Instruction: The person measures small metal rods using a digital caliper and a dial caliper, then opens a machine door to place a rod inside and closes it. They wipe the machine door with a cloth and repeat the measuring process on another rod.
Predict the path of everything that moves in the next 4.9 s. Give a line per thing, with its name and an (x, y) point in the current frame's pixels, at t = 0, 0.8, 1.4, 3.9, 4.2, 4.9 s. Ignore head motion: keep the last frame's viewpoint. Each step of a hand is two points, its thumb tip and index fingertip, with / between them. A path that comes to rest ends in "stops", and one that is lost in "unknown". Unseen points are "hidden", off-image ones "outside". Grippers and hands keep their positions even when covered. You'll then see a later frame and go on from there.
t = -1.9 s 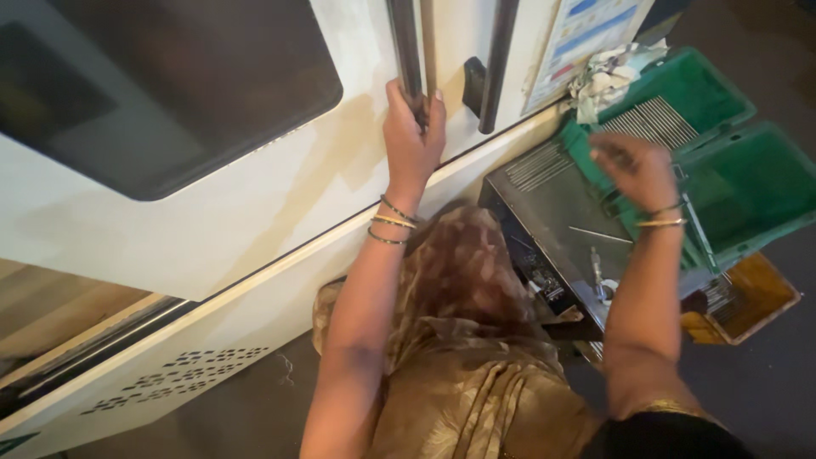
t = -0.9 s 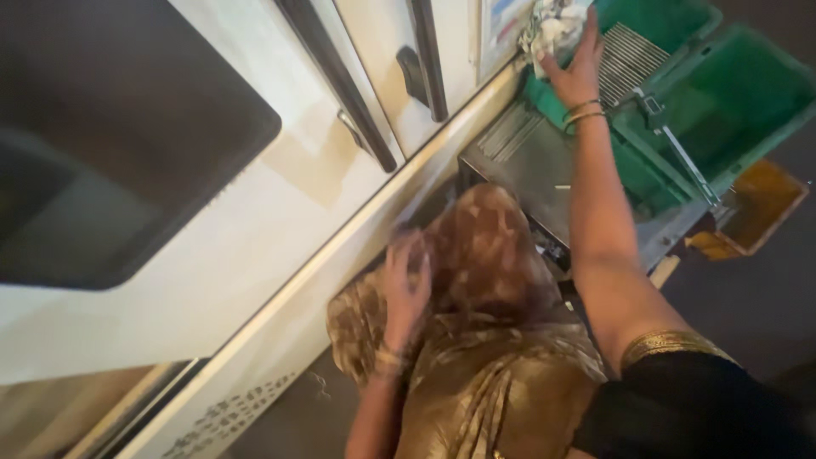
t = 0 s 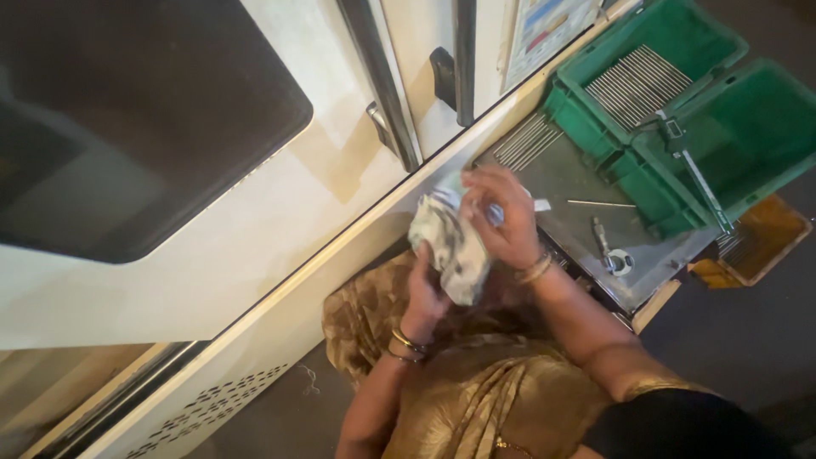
white cloth with blue stripes: (450, 240) (408, 274) (385, 253) hidden hidden hidden
left hand: (431, 249)/(458, 237) (460, 281)/(466, 272) (363, 255)/(386, 238) (475, 276)/(479, 260) (479, 275)/(485, 259) (513, 297)/(521, 282)
right hand: (469, 202)/(470, 176) (390, 213)/(384, 200) (414, 293)/(392, 249) unknown

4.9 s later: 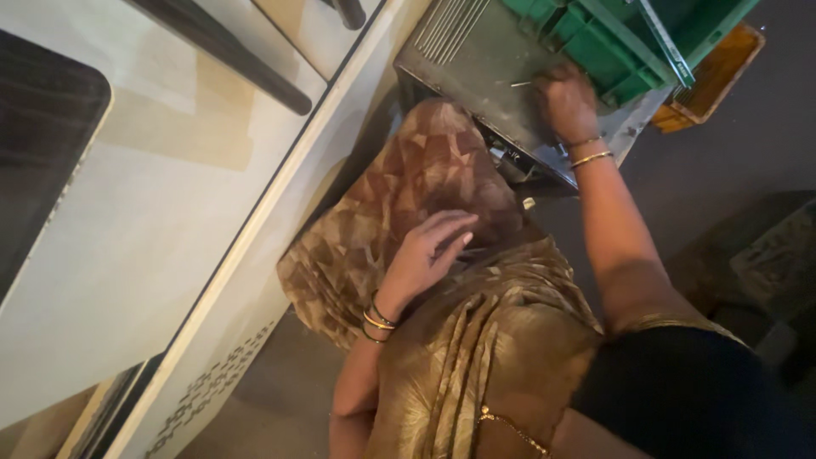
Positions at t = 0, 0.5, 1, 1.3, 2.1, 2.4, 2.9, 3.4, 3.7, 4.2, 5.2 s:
thin steel rod: (528, 84) (527, 77) (455, 163) (435, 170) (361, 205) (331, 229) (274, 281) (269, 266) (269, 261) (258, 267) (258, 274)
green digital caliper: (655, 26) (655, 26) (655, 26) (655, 26) (606, 17) (463, 137) (404, 185) (409, 209) (418, 214) (407, 224) (408, 224)
left hand: (466, 239)/(471, 218) (454, 226)/(459, 210) (466, 185)/(459, 161) (456, 189)/(456, 174) (415, 200)/(409, 182) (406, 207)/(394, 188) (358, 222)/(348, 211) (330, 220)/(325, 201) (337, 229)/(330, 201) (339, 223)/(304, 195) (349, 223)/(301, 197)
right hand: (537, 93)/(537, 89) (534, 79)/(533, 70) (474, 143)/(473, 129) (514, 58)/(524, 24) (585, 28)/(600, 19) (462, 137)/(475, 118) (413, 185)/(413, 158) (429, 207)/(412, 185) (434, 232)/(424, 198) (424, 252)/(418, 209) (419, 247)/(417, 209)

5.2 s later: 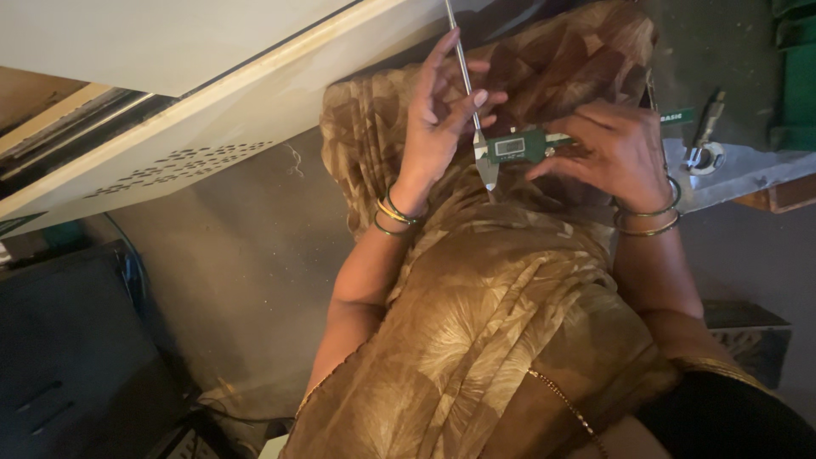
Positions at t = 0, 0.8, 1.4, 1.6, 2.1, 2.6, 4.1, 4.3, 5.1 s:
thin steel rod: (464, 68) (465, 71) (456, 77) (457, 78) (455, 80) (454, 80) (445, 84) stops
green digital caliper: (569, 139) (561, 142) (557, 142) (556, 143) (557, 140) (556, 141) (552, 147) (548, 149) (548, 153)
left hand: (483, 98)/(452, 31) (475, 107)/(467, 57) (467, 112)/(456, 56) (468, 112)/(457, 55) (466, 110)/(457, 55) (465, 111)/(456, 56) (452, 100)/(452, 73) (446, 92)/(446, 66) (439, 90)/(444, 72)
right hand: (532, 172)/(560, 131) (520, 159)/(575, 148) (518, 166)/(588, 152) (521, 164)/(588, 153) (521, 169)/(583, 151) (521, 168)/(580, 150) (514, 175)/(564, 147) (513, 175)/(561, 148) (517, 181)/(562, 154)

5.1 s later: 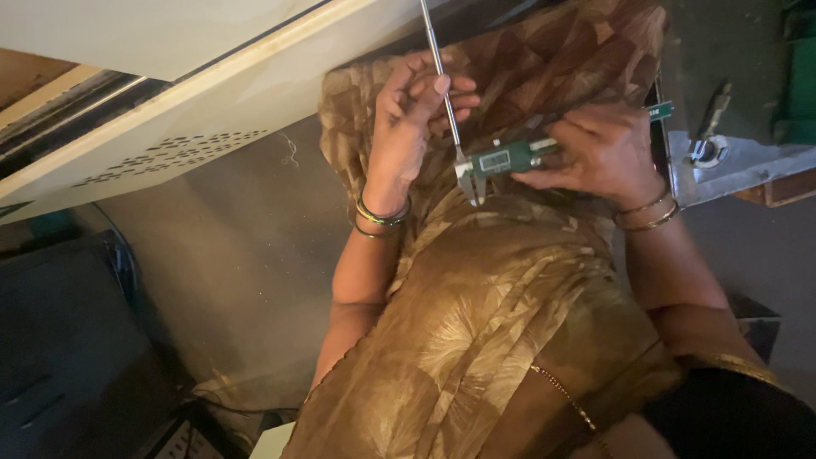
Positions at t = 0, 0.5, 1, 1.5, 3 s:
thin steel rod: (441, 78) (472, 78) (474, 104) (466, 104) (462, 117)
green digital caliper: (551, 145) (596, 73) (584, 80) (576, 85) (585, 86)
left hand: (440, 79)/(445, 60) (471, 94)/(476, 54) (486, 110)/(497, 87) (484, 108)/(494, 92) (478, 116)/(487, 102)
right hand: (518, 174)/(565, 146) (571, 90)/(604, 82) (556, 90)/(582, 85) (566, 106)/(577, 71) (572, 98)/(595, 74)

